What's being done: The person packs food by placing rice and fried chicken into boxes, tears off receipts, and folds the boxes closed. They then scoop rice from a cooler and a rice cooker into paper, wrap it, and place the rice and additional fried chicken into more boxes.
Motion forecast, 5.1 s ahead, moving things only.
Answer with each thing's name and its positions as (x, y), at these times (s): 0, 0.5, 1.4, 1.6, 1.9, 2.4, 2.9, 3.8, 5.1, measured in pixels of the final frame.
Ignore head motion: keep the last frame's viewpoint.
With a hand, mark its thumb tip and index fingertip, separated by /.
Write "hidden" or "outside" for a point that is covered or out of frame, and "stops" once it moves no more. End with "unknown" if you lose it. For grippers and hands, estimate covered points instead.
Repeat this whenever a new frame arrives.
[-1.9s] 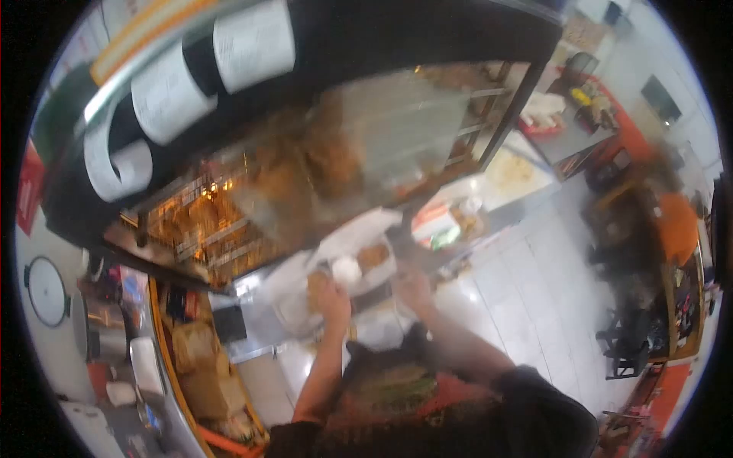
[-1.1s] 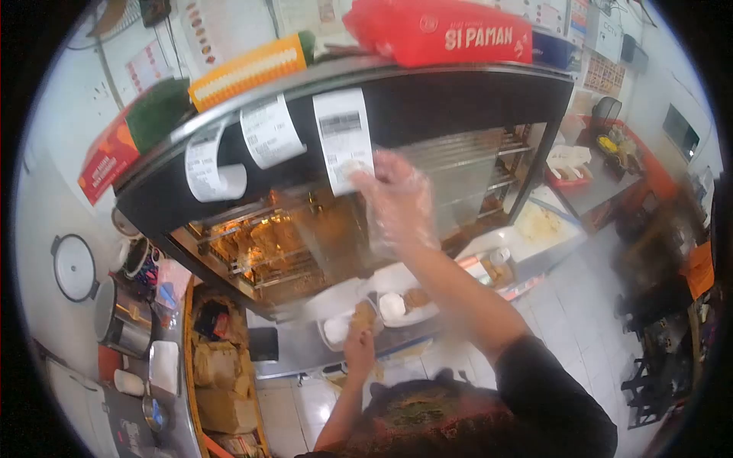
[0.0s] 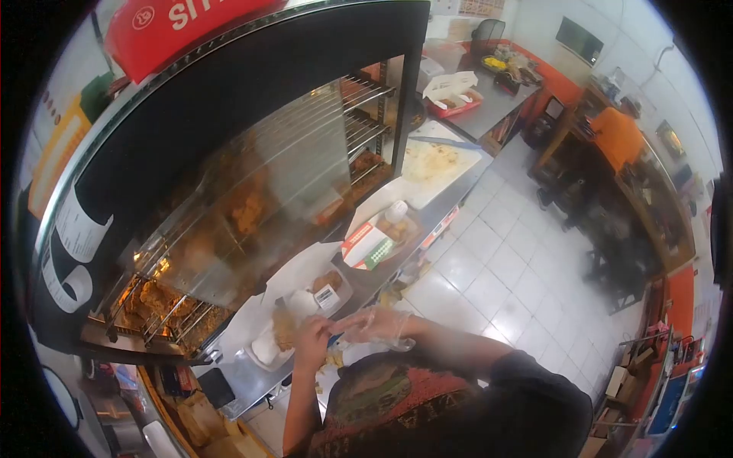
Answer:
long curled paper receipt: (62, 282) (62, 282) (62, 282) (62, 282) (62, 282) (62, 282) (62, 282) (62, 282) (74, 298)
left hand: (328, 331)/(331, 325) (302, 319)/(302, 319) (329, 319)/(322, 310) (333, 319)/(329, 312) (323, 323)/(318, 319) (335, 341)/(333, 334) (298, 360)/(291, 346) (305, 383)/(307, 370) (39, 294)/(37, 271)
right hand: (350, 338)/(336, 330) (393, 311)/(381, 290) (334, 306)/(312, 298) (335, 306)/(315, 301) (338, 316)/(313, 304) (319, 307)/(298, 303) (255, 339)/(247, 309) (250, 320)/(229, 319) (106, 340)/(96, 280)

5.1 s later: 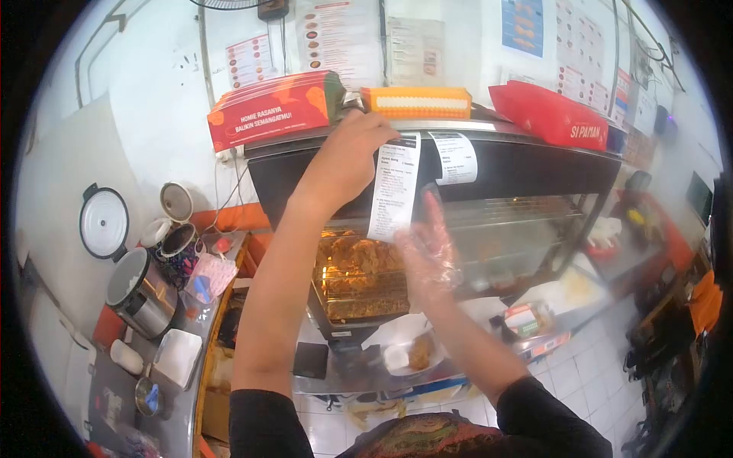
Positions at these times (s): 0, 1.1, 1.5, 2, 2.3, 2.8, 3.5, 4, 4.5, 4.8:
long curled paper receipt: (394, 188) (398, 192) (399, 192) (398, 192) (398, 192) (392, 170) stops
left hand: (368, 147)/(394, 137) (367, 148)/(394, 137) (369, 148)/(396, 137) (367, 147)/(397, 136) (365, 148)/(395, 135) (368, 154)/(396, 122) (330, 77)/(324, 84) (332, 81)/(319, 88) (322, 80)/(310, 89) (322, 86)/(312, 93)
right hand: (400, 235)/(428, 197) (412, 246)/(434, 209) (413, 248)/(432, 212) (410, 252)/(431, 211) (413, 248)/(431, 213) (432, 266)/(443, 236) (455, 351)/(457, 336) (472, 357)/(471, 346) (473, 356)/(471, 348) (478, 360)/(476, 352)

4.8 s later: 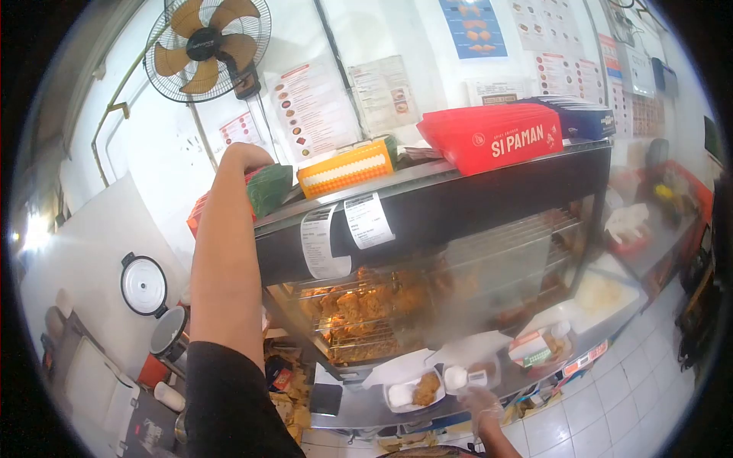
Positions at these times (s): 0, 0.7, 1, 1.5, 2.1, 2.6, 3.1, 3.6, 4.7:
red and green takeaway box: hidden hidden hidden hidden hidden (568, 336) (672, 294) (640, 298) (609, 310)
red and green takeaway box: hidden hidden hidden hidden hidden hidden (602, 336) (607, 287) (607, 287)
left hand: (271, 172)/(268, 178) (274, 166)/(269, 171) (272, 170)/(267, 174) (268, 154)/(261, 150) (316, 135)/(315, 111) (554, 418)/(559, 415) (646, 336)/(645, 332) (597, 352)/(595, 351) (587, 367)/(580, 355)
right hand: (470, 398)/(469, 390) (475, 400)/(475, 395) (476, 399)/(477, 395) (490, 396)/(492, 391) (505, 374)/(507, 362) (569, 412)/(562, 398) (638, 351)/(633, 347) (640, 308)/(635, 307) (629, 328)/(614, 321)

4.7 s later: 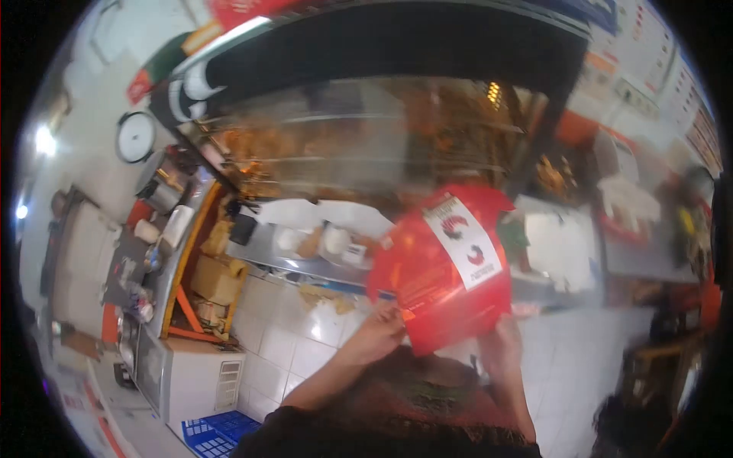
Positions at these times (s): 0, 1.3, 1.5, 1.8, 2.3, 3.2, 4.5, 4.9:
red and green takeaway box: (444, 269) (415, 295) (417, 284) (422, 290) (344, 259) (333, 234) stops
red and green takeaway box: (552, 246) (552, 246) (552, 246) (552, 246) (552, 246) (551, 249) (484, 272) (519, 272)
left hand: (405, 319)/(417, 296) (415, 293)/(403, 264) (411, 275)/(413, 267) (433, 303)/(434, 293) (309, 259)/(310, 259) (521, 320)/(525, 293) (473, 335)/(479, 333) (431, 305)/(423, 275)
right hand: (501, 323)/(498, 293) (442, 309)/(453, 311) (438, 324)/(445, 321) (446, 298)/(455, 281) (534, 271)/(533, 275) (544, 314)/(538, 304) (536, 333)/(543, 312) (547, 326)/(565, 305)

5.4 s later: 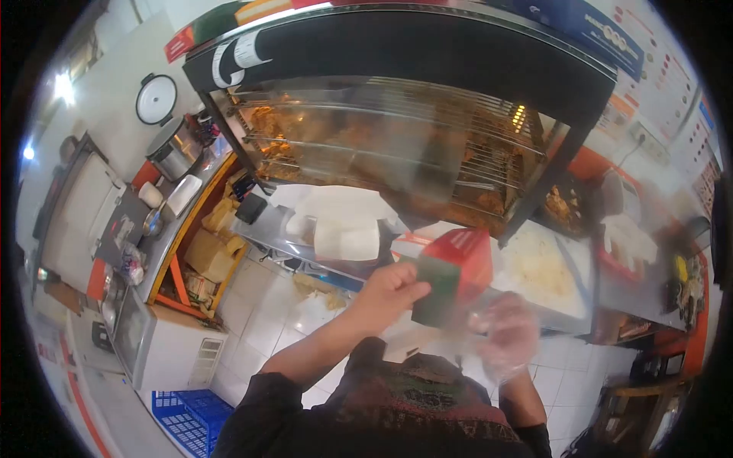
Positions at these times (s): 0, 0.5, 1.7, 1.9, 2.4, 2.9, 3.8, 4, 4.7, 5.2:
red and green takeaway box: (346, 224) (346, 224) (344, 234) (344, 236) (255, 219) (253, 203) hidden hidden hidden hidden
red and green takeaway box: (449, 281) (440, 282) (346, 220) (344, 230) (254, 215) (255, 199) stops
left hand: (425, 286)/(431, 283) (429, 260)/(428, 236) (308, 238)/(302, 231) (316, 246)/(308, 226) (231, 227)/(234, 217) (237, 204)/(237, 200) (244, 195)/(249, 178) (243, 195)/(249, 179) (196, 172)/(199, 156) (142, 166)/(140, 153)
right hand: (470, 354)/(493, 321) (461, 303)/(474, 300) (377, 275)/(374, 269) (365, 265)/(372, 246) (267, 236)/(287, 219) (250, 225)/(263, 225) (292, 249)/(297, 235) (312, 256)/(321, 245) (321, 255)/(304, 246) (313, 250)/(304, 244)

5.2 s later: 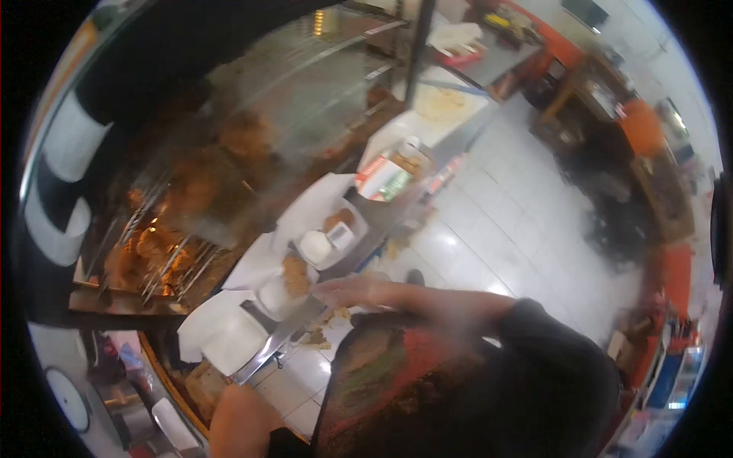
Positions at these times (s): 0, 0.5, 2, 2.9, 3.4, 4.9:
left hand: outside (223, 273)/(191, 264) (334, 425)/(319, 419) outside outside outside
right hand: (332, 279)/(316, 291) (332, 298)/(323, 288) (268, 382)/(262, 387) outside unknown

